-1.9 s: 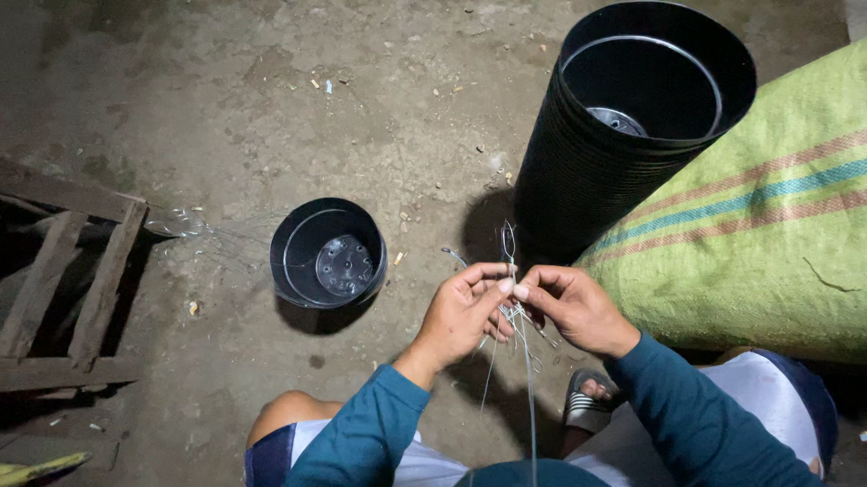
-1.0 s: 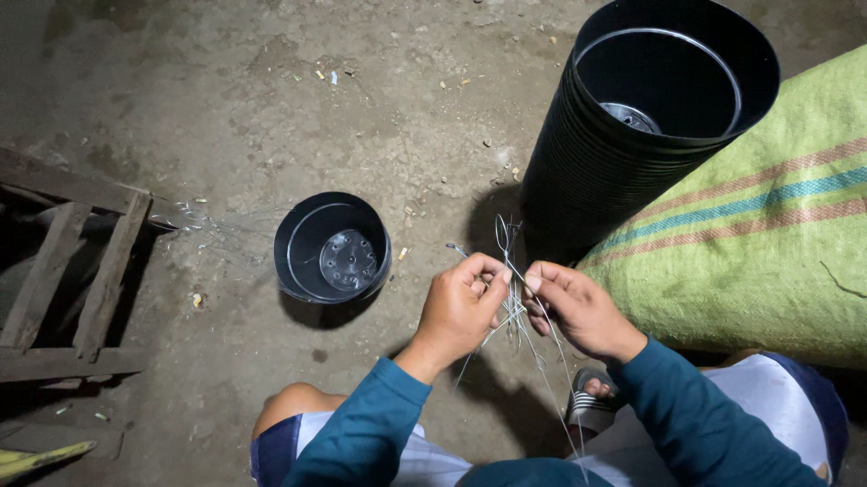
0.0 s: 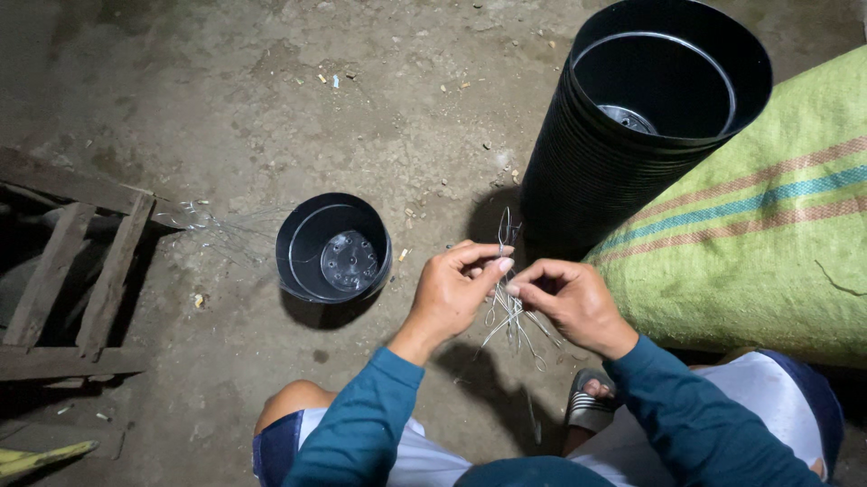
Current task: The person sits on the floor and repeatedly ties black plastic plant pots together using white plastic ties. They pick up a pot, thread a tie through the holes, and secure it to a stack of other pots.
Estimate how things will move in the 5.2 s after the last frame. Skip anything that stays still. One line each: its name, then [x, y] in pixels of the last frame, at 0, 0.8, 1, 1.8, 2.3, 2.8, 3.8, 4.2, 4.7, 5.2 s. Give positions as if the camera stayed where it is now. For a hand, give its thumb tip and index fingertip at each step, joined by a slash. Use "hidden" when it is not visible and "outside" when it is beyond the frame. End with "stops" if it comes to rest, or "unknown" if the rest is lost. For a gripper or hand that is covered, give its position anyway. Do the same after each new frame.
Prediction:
black plastic plant pot: [668, 73] [668, 73] [668, 73] [668, 73] [668, 73] [675, 56] [522, 314] [500, 304] [491, 297] [495, 324]
thin wire pot hanger: [509, 281] [482, 247] [444, 241] [469, 255] [780, 155] [809, 114] [504, 118] [489, 124] [461, 148] [442, 199]
left hand: [505, 265]/[509, 254] [478, 236]/[484, 227] [430, 216]/[433, 206] [418, 200]/[422, 187] [521, 145]/[521, 123] [617, 112]/[615, 105] [496, 281]/[497, 273] [498, 280]/[500, 270] [501, 291]/[499, 267] [503, 283]/[503, 278]
right hand: [515, 289]/[513, 291] [534, 267]/[532, 245] [510, 318]/[513, 293] [533, 326]/[538, 330] [685, 200]/[694, 192] [680, 197]/[689, 191] [530, 276]/[528, 258] [525, 280]/[524, 262] [515, 293]/[511, 267] [517, 304]/[521, 271]

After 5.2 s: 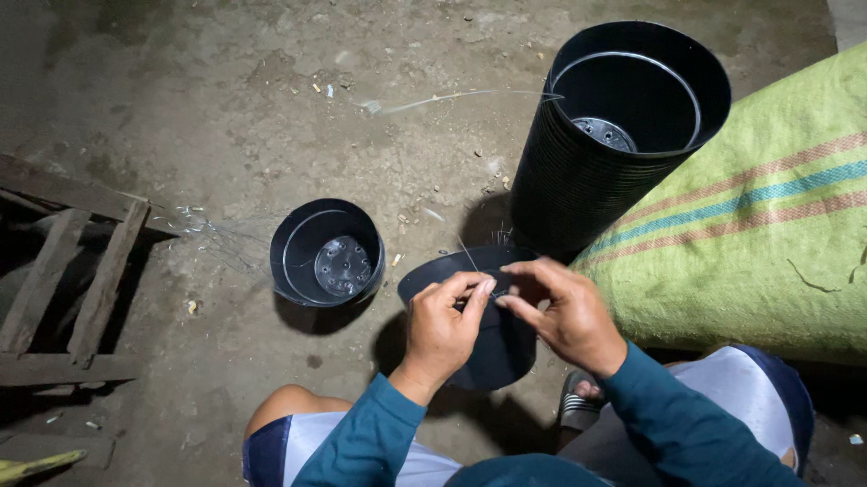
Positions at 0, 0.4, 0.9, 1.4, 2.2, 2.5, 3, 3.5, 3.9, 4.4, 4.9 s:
black plastic plant pot: [481, 322] [477, 295] [477, 291] [479, 309] [469, 313] [488, 354] [486, 344] [474, 312] [462, 331] [469, 350] [495, 326]
thin wire pot hanger: [431, 203] [455, 183] [461, 192] [471, 186] [499, 206] [493, 206] [513, 193] [472, 178] [536, 165] [460, 119] [436, 169]
left hand: [490, 284]/[490, 279] [493, 306]/[489, 301] [498, 303]/[494, 301] [492, 292]/[489, 295] [503, 299]/[500, 296] [495, 294]/[492, 291] [502, 301]/[499, 299] [475, 278]/[474, 278] [439, 262]/[438, 264] [379, 242]/[384, 245] [510, 319]/[505, 297]
right hand: [504, 305]/[508, 272] [505, 311]/[512, 304] [505, 314]/[513, 293] [503, 313]/[506, 303] [497, 297]/[509, 291] [497, 322]/[501, 313] [503, 337]/[504, 325] [554, 243]/[577, 226] [569, 230]/[570, 225] [546, 254]/[533, 261] [536, 249]/[531, 253]

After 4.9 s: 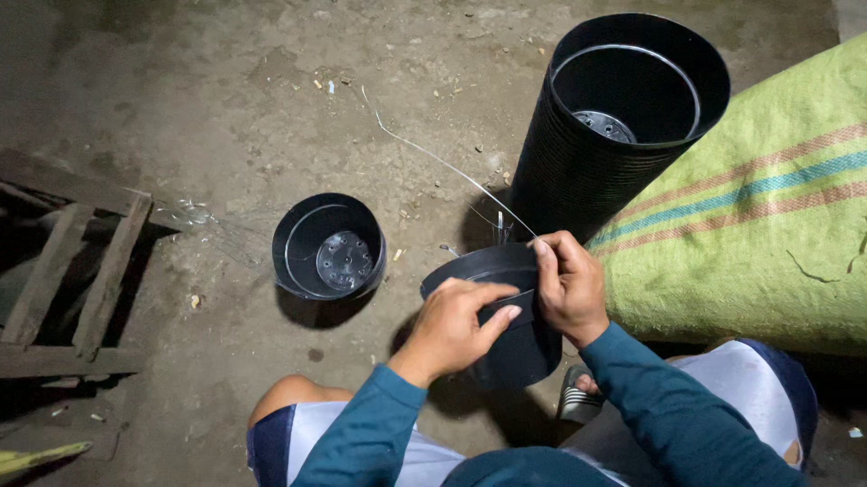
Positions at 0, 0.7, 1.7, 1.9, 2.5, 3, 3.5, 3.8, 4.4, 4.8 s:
black plastic plant pot: [499, 318] [502, 329] [481, 296] [473, 262] [476, 303] [488, 316] [459, 294] [468, 310] [477, 328] [456, 306]
thin wire pot hanger: [440, 162] [446, 191] [460, 186] [443, 213] [443, 192] [443, 191] [438, 197] [434, 208] [437, 200] [419, 231]
left hand: [514, 312]/[509, 290] [486, 284]/[486, 276] [491, 303]/[492, 295] [495, 301]/[495, 295] [497, 290]/[485, 278] [506, 298]/[509, 279] [491, 280]/[491, 281] [501, 286]/[502, 282] [501, 290]/[500, 290] [381, 212]/[363, 193]
right hand: [540, 242]/[536, 247] [525, 271]/[516, 265] [507, 302]/[520, 288] [506, 303]/[517, 291] [508, 306]/[511, 282] [511, 292]/[511, 292] [506, 302]/[504, 299] [498, 288]/[515, 282] [507, 315]/[505, 311] [497, 326]/[502, 318]

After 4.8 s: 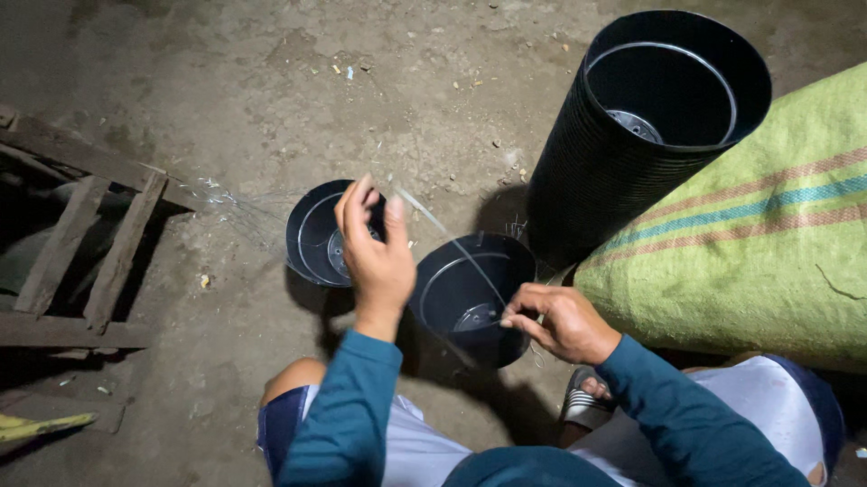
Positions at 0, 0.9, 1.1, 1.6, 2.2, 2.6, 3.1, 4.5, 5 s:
black plastic plant pot: [474, 300] [424, 314] [408, 297] [340, 226] stops
thin wire pot hanger: [433, 223] [397, 255] [355, 249] [255, 224] hidden hidden hidden hidden hidden
left hand: [397, 202]/[380, 183] [376, 241]/[402, 227] [328, 246]/[335, 202] [127, 245]/[99, 217] [198, 224]/[146, 207] [303, 201]/[246, 174] [375, 196]/[323, 163] [518, 287]/[520, 288] [510, 289]/[511, 295]
right hand: [508, 323]/[513, 316] [499, 339]/[485, 319] [476, 344]/[471, 332] [386, 276]/[378, 267] [374, 280]/[371, 266] [504, 298]/[506, 287] [515, 311]/[516, 301] [528, 273]/[522, 278] [533, 271]/[531, 282]

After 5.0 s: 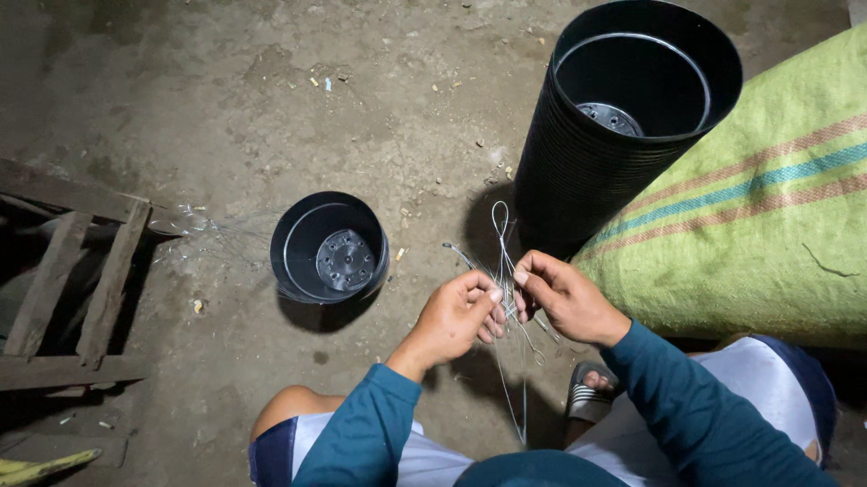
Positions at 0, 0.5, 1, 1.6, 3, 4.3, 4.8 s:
thin wire pot hanger: [512, 304] [519, 308] [509, 297] [499, 290] [468, 245] [520, 261] [506, 282]
left hand: [497, 295]/[498, 301] [506, 317]/[508, 305] [503, 296]/[506, 287] [484, 264]/[491, 255] [475, 269]/[477, 262] [529, 330]/[517, 326] [491, 275]/[497, 261]
right hand: [518, 276]/[517, 287] [529, 270]/[520, 265] [513, 281]/[511, 259] [505, 289]/[500, 285] [506, 300]/[502, 306] [525, 259]/[521, 261] [508, 282]/[504, 289]

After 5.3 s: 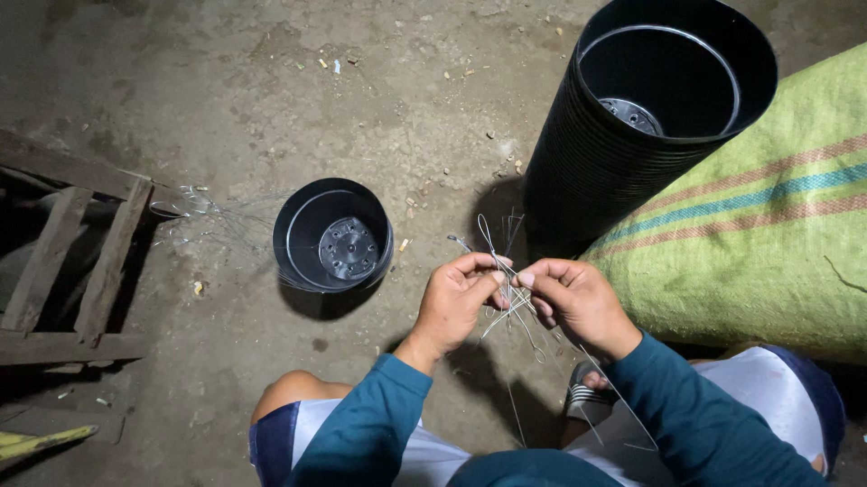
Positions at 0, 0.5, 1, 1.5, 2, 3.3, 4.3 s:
thin wire pot hanger: [526, 291] [529, 305] [526, 290] [525, 285] [532, 292] [512, 280] [479, 241]
left hand: [501, 274]/[509, 266] [499, 272]/[507, 271] [504, 270]/[508, 263] [515, 275]/[521, 269] [517, 279]/[521, 274] [506, 262]/[518, 256] [416, 189]/[418, 181]
right hand: [527, 277]/[519, 285] [530, 271]/[525, 283] [527, 273]/[522, 282] [529, 252]/[515, 252] [537, 258]/[541, 270] [527, 264]/[525, 269] [568, 289]/[556, 281]

